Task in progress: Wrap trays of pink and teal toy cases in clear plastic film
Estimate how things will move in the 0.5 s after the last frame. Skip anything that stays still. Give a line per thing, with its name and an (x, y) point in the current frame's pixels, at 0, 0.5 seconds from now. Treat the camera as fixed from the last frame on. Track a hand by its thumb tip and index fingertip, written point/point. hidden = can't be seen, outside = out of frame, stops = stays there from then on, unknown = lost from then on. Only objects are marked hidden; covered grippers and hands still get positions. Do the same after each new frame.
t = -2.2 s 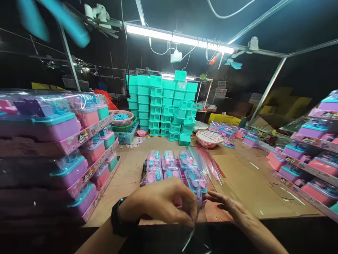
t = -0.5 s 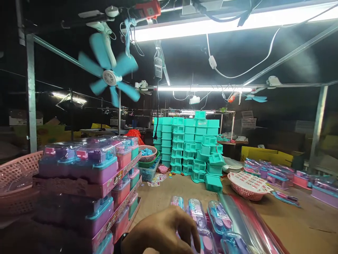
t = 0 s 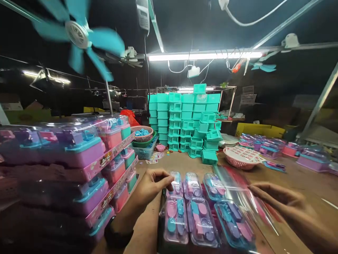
clear plastic film sheet: (214, 208) (206, 203)
left hand: (179, 179)/(174, 187) (176, 165)/(174, 168)
right hand: (251, 194)/(248, 192) (220, 168)/(220, 170)

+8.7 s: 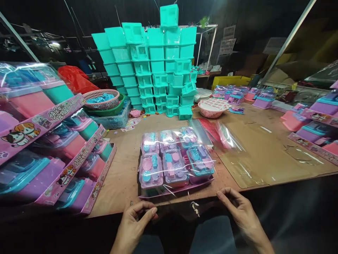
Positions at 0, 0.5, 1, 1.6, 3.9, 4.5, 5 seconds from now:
clear plastic film sheet: (181, 171) (182, 165) (181, 164) (182, 169) (179, 162) (180, 162) (178, 158)
left hand: (157, 206)/(155, 211) (156, 207)/(153, 214) (156, 206)/(153, 215) (154, 208)/(154, 221) (154, 206)/(152, 218) (155, 204)/(153, 216) (150, 202)/(153, 207)

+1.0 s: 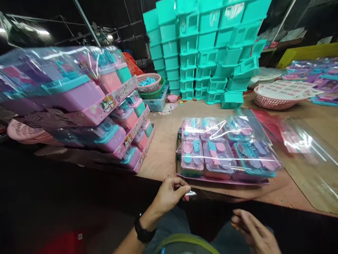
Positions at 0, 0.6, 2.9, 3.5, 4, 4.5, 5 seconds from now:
clear plastic film sheet: (227, 155) (229, 161) (222, 152) (224, 153) (221, 148) stops
left hand: (194, 186)/(189, 193) (194, 188)/(190, 198) (192, 186)/(188, 195) (193, 185)/(189, 194) (187, 181)/(188, 187) (186, 180)/(187, 186) (185, 178)/(187, 184)

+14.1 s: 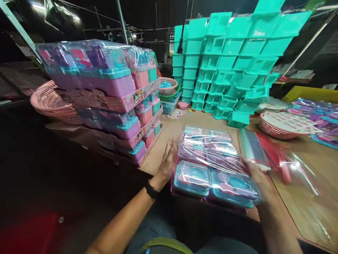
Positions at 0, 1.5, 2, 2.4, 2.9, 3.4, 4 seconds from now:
tray of pink and teal toy cases: (212, 168) (206, 159) (215, 162) (220, 164) (222, 165) (221, 166) (216, 162)
clear plastic film sheet: (214, 164) (209, 156) (217, 159) (221, 160) (225, 162) (224, 163) (219, 161)
left hand: (172, 143)/(173, 137) (181, 185)/(182, 173) unknown

